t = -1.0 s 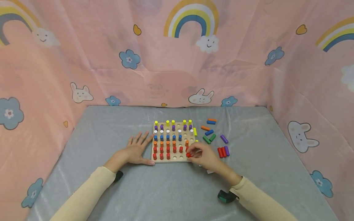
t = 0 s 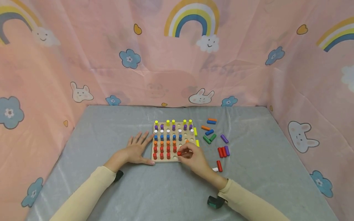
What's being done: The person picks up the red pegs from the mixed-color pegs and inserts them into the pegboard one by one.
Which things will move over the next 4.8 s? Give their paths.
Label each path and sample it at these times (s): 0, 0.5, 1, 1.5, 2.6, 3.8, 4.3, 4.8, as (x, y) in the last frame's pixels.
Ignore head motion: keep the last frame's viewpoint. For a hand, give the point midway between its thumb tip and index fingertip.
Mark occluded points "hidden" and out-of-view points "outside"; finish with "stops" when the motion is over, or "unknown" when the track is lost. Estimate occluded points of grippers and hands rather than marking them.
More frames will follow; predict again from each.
right hand: (183, 154) (181, 154) (180, 155) (179, 156) (191, 149) (223, 162) stops

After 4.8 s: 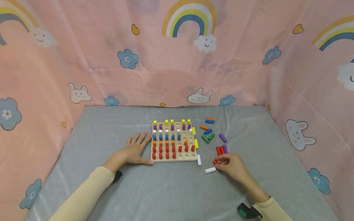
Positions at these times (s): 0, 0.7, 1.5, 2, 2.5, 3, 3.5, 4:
red peg: (216, 162) (205, 155) (188, 152) (183, 153) (181, 154) stops
right hand: (219, 163) (208, 156) (192, 152) (187, 153) (185, 154) (185, 155) (190, 150) (212, 144)

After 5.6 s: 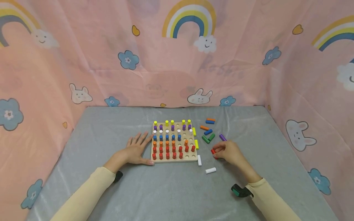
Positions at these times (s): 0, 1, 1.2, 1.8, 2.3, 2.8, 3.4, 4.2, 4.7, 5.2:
red peg: (215, 150) (208, 149) (203, 149) (194, 151) (189, 153) (188, 154) stops
right hand: (218, 152) (212, 149) (206, 150) (198, 151) (193, 153) (192, 154) (192, 154) (210, 145) (224, 146) (230, 149)

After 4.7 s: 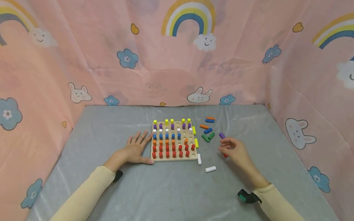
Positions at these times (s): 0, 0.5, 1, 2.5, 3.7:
red peg: (225, 155) (225, 152) (223, 149) (216, 150) (198, 150)
right hand: (224, 145) (230, 147) (226, 150) (219, 150) (201, 150)

